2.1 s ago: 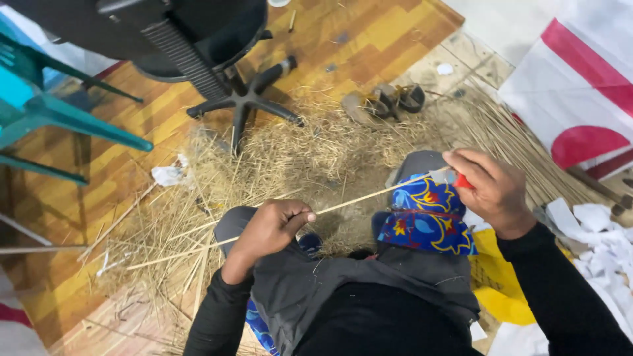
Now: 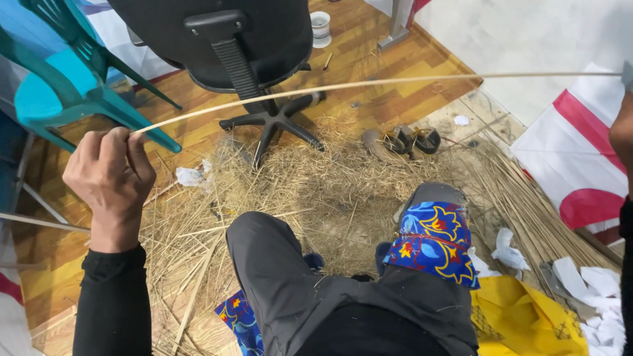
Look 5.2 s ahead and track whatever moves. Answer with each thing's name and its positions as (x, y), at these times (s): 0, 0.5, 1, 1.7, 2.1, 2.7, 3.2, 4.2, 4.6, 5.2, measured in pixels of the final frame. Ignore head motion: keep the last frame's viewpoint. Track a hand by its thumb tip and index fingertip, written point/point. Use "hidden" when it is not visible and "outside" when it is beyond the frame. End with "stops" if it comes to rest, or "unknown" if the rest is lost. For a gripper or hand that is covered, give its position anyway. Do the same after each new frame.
thin bamboo strip: (366, 84) (384, 35) (307, 34) (362, 44) (282, 48) (354, 152) (369, 209) (451, 197) (425, 231) (414, 246)
red utility knife: hidden hidden outside (630, 98) (619, 96) (576, 136) (539, 153) (444, 227) (478, 219) (514, 213)
left hand: (136, 125)/(128, 138) (151, 137)/(154, 150) (164, 136)/(165, 142) (156, 138)/(159, 151) (158, 139)/(163, 154) (181, 166)/(180, 161) (340, 223)/(340, 221) (394, 240)/(396, 241) (392, 255)/(392, 258) (374, 271)/(377, 268)

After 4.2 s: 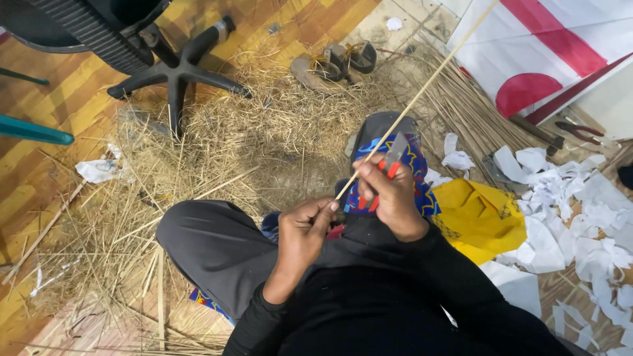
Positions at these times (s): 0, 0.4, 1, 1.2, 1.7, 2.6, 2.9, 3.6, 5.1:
thin bamboo strip: (388, 133) (366, 179) (358, 199) (358, 200) (377, 175) (369, 191) (363, 199) (360, 198) (370, 180)
red utility knife: (386, 168) (420, 151) (456, 136) (448, 140) (392, 184) (390, 188) (392, 188) (399, 167) (386, 191)
left hand: (334, 200)/(337, 200) (336, 215)/(337, 218) (323, 236)/(324, 232) (348, 211)/(350, 224) (370, 187)/(370, 190) (362, 201)/(365, 206) (358, 208)/(360, 212) (356, 207)/(358, 213) (363, 193)/(365, 196)
right hand: (364, 165)/(357, 163) (403, 140)/(395, 139) (444, 124)/(436, 121) (433, 126)/(427, 126) (391, 189)/(387, 178) (390, 192)/(388, 187) (391, 189)/(386, 183) (400, 172)/(401, 171) (389, 192)/(383, 185)

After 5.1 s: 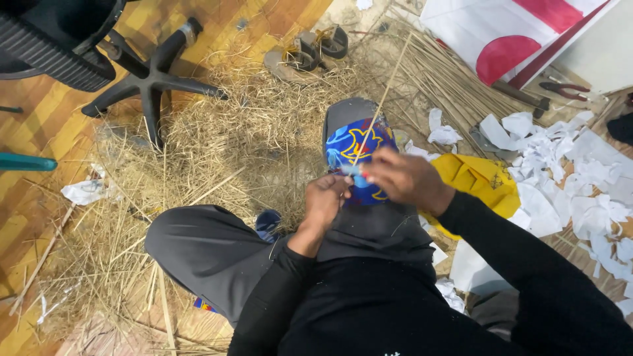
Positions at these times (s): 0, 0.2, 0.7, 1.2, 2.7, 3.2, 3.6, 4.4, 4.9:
thin bamboo strip: (353, 166) (348, 175) (338, 197) (336, 204) (330, 217) (342, 169) (352, 163) (348, 172) (347, 172)
red utility knife: (367, 176) (388, 134) (372, 158) (366, 173) (414, 92) (397, 150) (371, 162) (374, 143) (375, 151)
left hand: (347, 180)/(350, 183) (344, 182)/(348, 185) (333, 208)/(337, 213) (331, 216)/(335, 221) (322, 240)/(325, 244) (332, 201)/(335, 200) (346, 180)/(349, 182) (342, 189)/(346, 192) (340, 191)/(344, 195)
right hand: (370, 177)/(364, 171) (389, 139)/(384, 131) (375, 162)/(372, 157) (368, 173)/(364, 170) (417, 98)/(415, 91) (391, 154)/(388, 139) (373, 167)/(367, 156) (378, 150)/(372, 142) (378, 160)/(374, 154)

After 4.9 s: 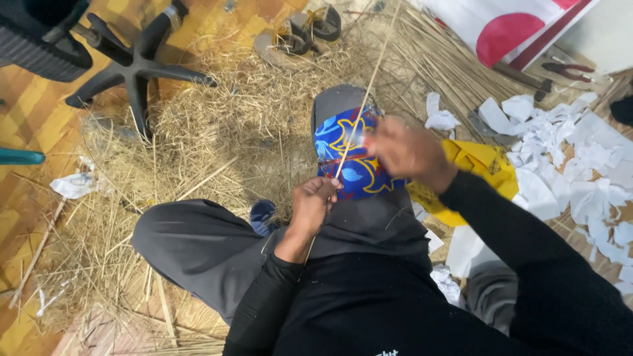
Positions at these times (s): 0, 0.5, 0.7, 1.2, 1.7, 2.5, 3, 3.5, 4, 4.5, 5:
thin bamboo strip: (342, 163) (341, 158) (350, 174) (348, 163) (339, 187) (326, 198) (320, 198) (317, 200) (321, 205) (305, 230) (345, 156)
red utility knife: (370, 141) (428, 96) (413, 105) (359, 167) (369, 157) (367, 155) (364, 154) stops
left hand: (335, 183)/(339, 187) (327, 194)/(331, 196) (323, 218)/(323, 224) (340, 177)/(343, 177) (346, 166)/(351, 171) (321, 208)/(324, 221) (313, 208)/(314, 225) (310, 209)/(311, 226) (316, 214)/(319, 230) (299, 244)/(303, 255) (342, 162)/(347, 174)
right hand: (373, 150)/(369, 145) (413, 98)/(410, 87) (402, 93)/(394, 89) (336, 175)/(348, 172) (369, 162)/(360, 145) (367, 161)/(357, 145) (364, 160)/(355, 144) (361, 162)/(352, 146) (361, 161)/(353, 146) (366, 157)/(358, 142) (359, 159)/(356, 147)

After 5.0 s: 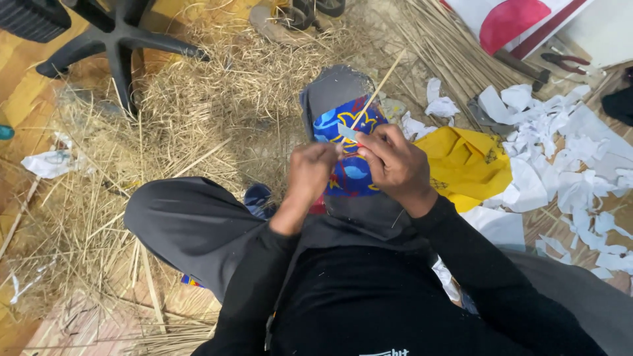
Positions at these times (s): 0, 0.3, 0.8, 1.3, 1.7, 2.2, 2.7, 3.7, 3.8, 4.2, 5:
thin bamboo strip: (342, 141) (327, 170) (330, 160) (325, 165) (324, 169) (336, 147) (332, 162) (333, 164) (331, 160) (304, 141) (310, 117)
red utility knife: (361, 141) (358, 145) (357, 145) (357, 150) (368, 126) (366, 132) (353, 147) (369, 103) (359, 121) (375, 108) (378, 89)
left hand: (339, 148)/(343, 161) (321, 181)/(323, 196) (327, 167)/(328, 180) (320, 173)/(324, 181) (321, 176)/(326, 186) (331, 154)/(337, 159) (329, 168)/(336, 175) (331, 171)/(338, 179) (328, 167)/(336, 175) (313, 142)/(304, 135) (319, 120)/(320, 120)
right hand: (359, 146)/(355, 133) (358, 152)/(353, 140) (357, 150)/(351, 138) (361, 154)/(354, 152) (370, 133)/(365, 125) (371, 135)/(364, 133) (357, 151)/(347, 148) (373, 111)/(364, 101) (364, 126)/(354, 118) (357, 115)/(358, 94) (360, 87)/(365, 83)

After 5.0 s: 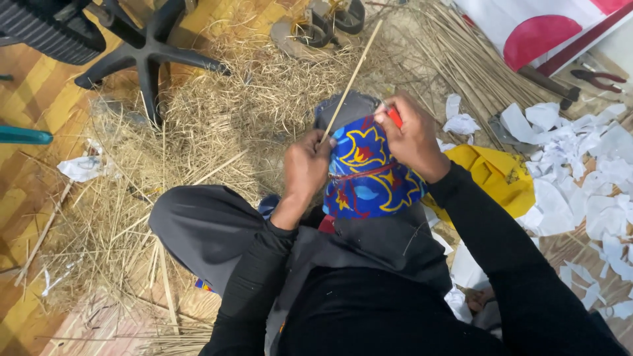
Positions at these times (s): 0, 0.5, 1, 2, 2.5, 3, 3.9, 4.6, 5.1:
thin bamboo strip: (323, 139) (336, 168) (342, 181) (337, 192) (336, 192) (334, 193) stops
red utility knife: (393, 116) (400, 136) (374, 149) (368, 150) (365, 153) (368, 132) (369, 138) (365, 136) (372, 123)
left hand: (333, 143)/(334, 143) (336, 175)/(345, 177) (338, 191)/(346, 192) (336, 202)/(342, 200) (336, 202)/(342, 200) (334, 202)/(341, 200) (332, 205)/(338, 205) (332, 206)/(339, 205) (333, 207)/(340, 210)
right hand: (374, 114)/(380, 110) (393, 137)/(392, 122) (379, 157)/(367, 144) (375, 157)/(366, 149) (370, 159)/(360, 153) (374, 137)/(374, 136) (376, 145)/(364, 137) (370, 144)/(371, 140) (379, 129)/(378, 127)

